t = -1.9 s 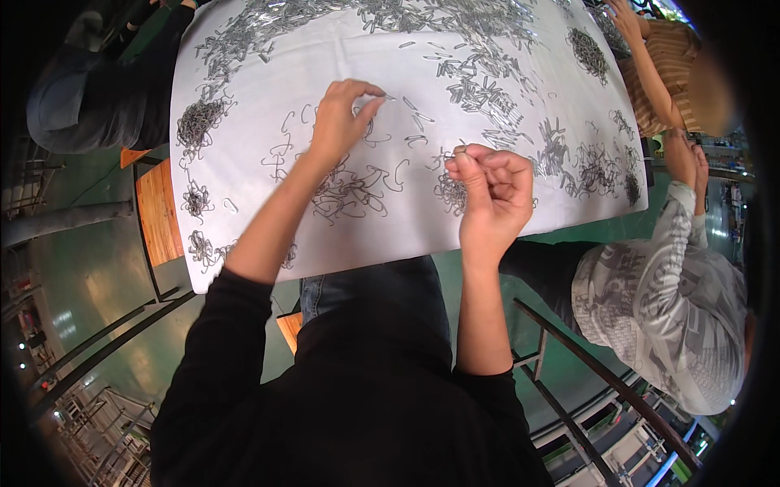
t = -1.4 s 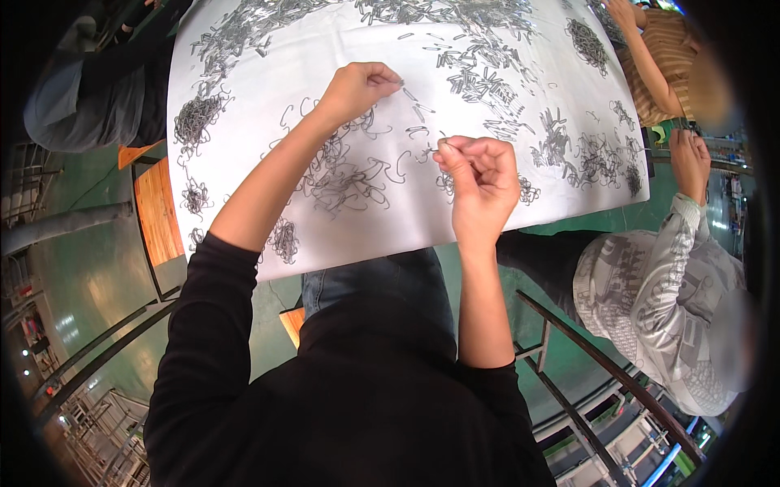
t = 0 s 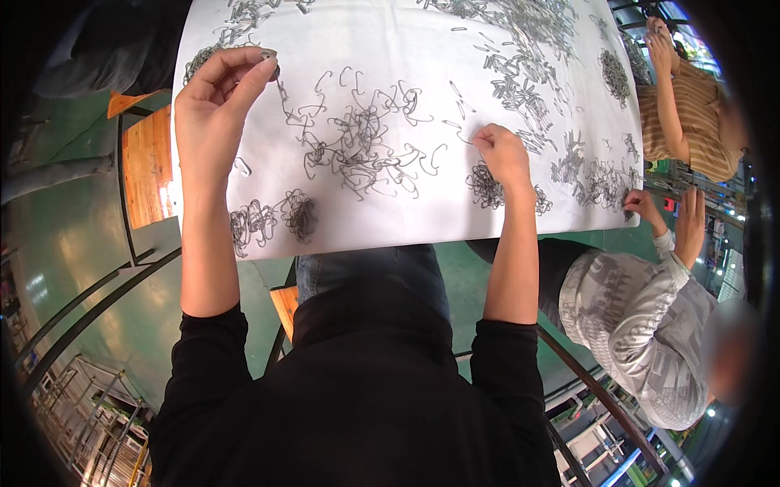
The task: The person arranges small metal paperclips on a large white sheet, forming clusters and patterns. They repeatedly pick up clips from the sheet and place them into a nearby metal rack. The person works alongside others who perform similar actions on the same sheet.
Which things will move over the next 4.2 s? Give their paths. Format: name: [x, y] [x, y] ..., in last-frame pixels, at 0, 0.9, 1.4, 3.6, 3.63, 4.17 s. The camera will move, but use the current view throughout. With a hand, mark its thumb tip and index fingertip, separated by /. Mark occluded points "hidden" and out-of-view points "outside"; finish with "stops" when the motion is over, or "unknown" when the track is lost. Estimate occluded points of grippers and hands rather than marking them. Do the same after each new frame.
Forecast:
chain of linked metal clips and hooks: [279, 83] [257, 118] [269, 121] [540, 158] [544, 159] [546, 143]
silver oval clip: hidden hidden hidden [478, 100] [477, 98] [466, 72]
left hand: [267, 66]/[264, 53] [243, 114]/[240, 99] [261, 123]/[256, 112] [487, 136]/[494, 121] [477, 115]/[483, 100] [460, 82]/[463, 75]
right hand: [477, 142]/[478, 141] [415, 124]/[422, 123] [440, 117]/[422, 100] [532, 160]/[537, 159] [536, 162]/[542, 162] [536, 146]/[543, 146]

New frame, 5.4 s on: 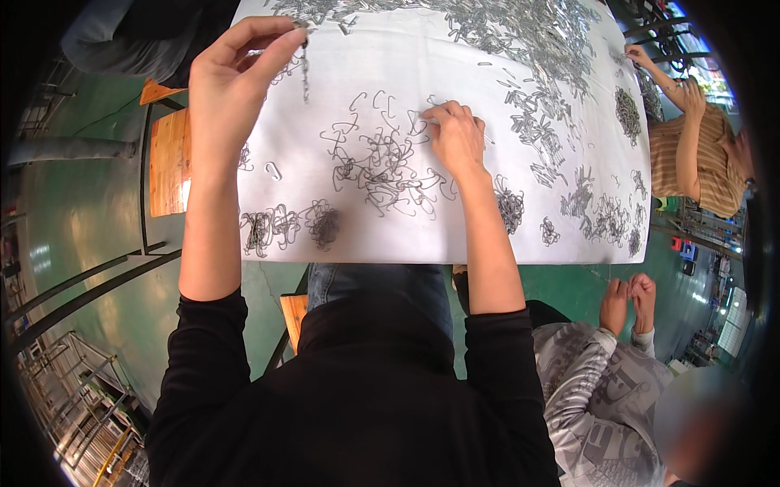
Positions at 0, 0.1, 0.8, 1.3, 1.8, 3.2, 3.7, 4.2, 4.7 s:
chain of linked metal clips and hooks: [305, 63] [286, 69] [279, 113] [249, 151] [230, 151] [259, 172] [304, 156] [329, 91] [418, 59]
loose pile of wire hooks: [384, 161] [384, 161] [384, 161] [390, 163] [397, 165] [404, 149] [415, 148] [410, 131] [410, 129]
left hand: [299, 35]/[296, 26] [277, 41]/[274, 32] [274, 85]/[275, 78] [235, 123]/[233, 110] [218, 131]/[216, 119] [254, 149]/[252, 136] [279, 154]/[277, 141] [297, 73]/[304, 62] [397, 27]/[402, 21]
right hand: [431, 125]/[424, 121] [417, 115]/[412, 112] [377, 100]/[373, 95] [383, 140]/[355, 127] [410, 123]/[407, 118] [375, 142]/[383, 137] [385, 144]/[389, 138] [424, 141]/[429, 140] [488, 162]/[492, 159]

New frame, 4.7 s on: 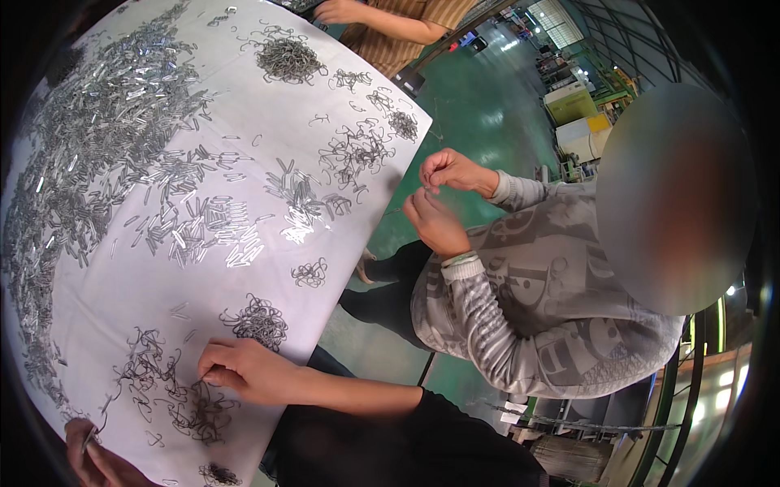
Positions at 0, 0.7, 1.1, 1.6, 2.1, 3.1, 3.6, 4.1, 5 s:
chain of linked metal clips and hooks: [104, 414] [253, 468] outside [470, 462] [590, 458] [638, 469] hidden hidden hidden
curved wire hook: hidden [269, 471] [353, 482] [525, 435] [608, 451] hidden hidden hidden hidden
left hand: [81, 435]/[74, 421] [253, 471]/[244, 468] [313, 477]/[304, 479] [265, 453]/[259, 442] [318, 431]/[321, 414] [420, 398]/[427, 389] [423, 402]/[429, 391] [407, 388]/[416, 378] [378, 345]/[387, 334]
right hand: [211, 378]/[208, 374] [280, 475]/[279, 452] [365, 486]/[369, 468] [526, 443]/[533, 425] [603, 460]/[611, 448] [647, 473]/[649, 469] unknown

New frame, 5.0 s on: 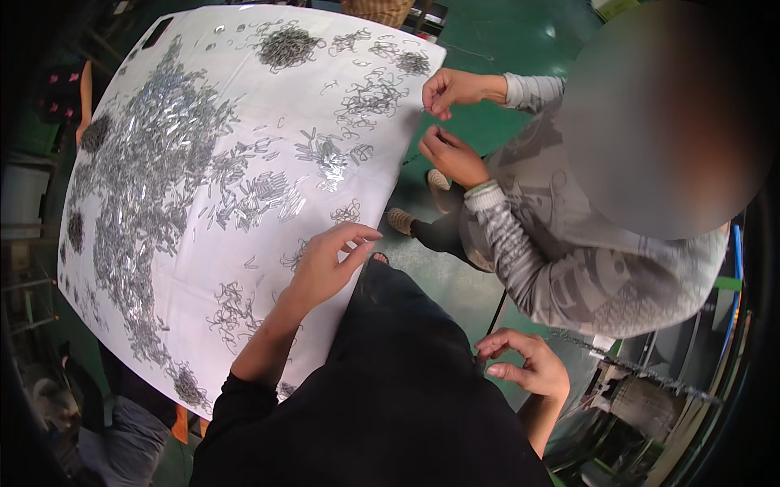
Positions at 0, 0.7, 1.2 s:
left hand: [368, 245]/[377, 236] [510, 262]/[514, 257] [549, 227]/[552, 220]
right hand: [486, 371]/[482, 346] [521, 296]/[517, 290] [531, 255]/[527, 251]

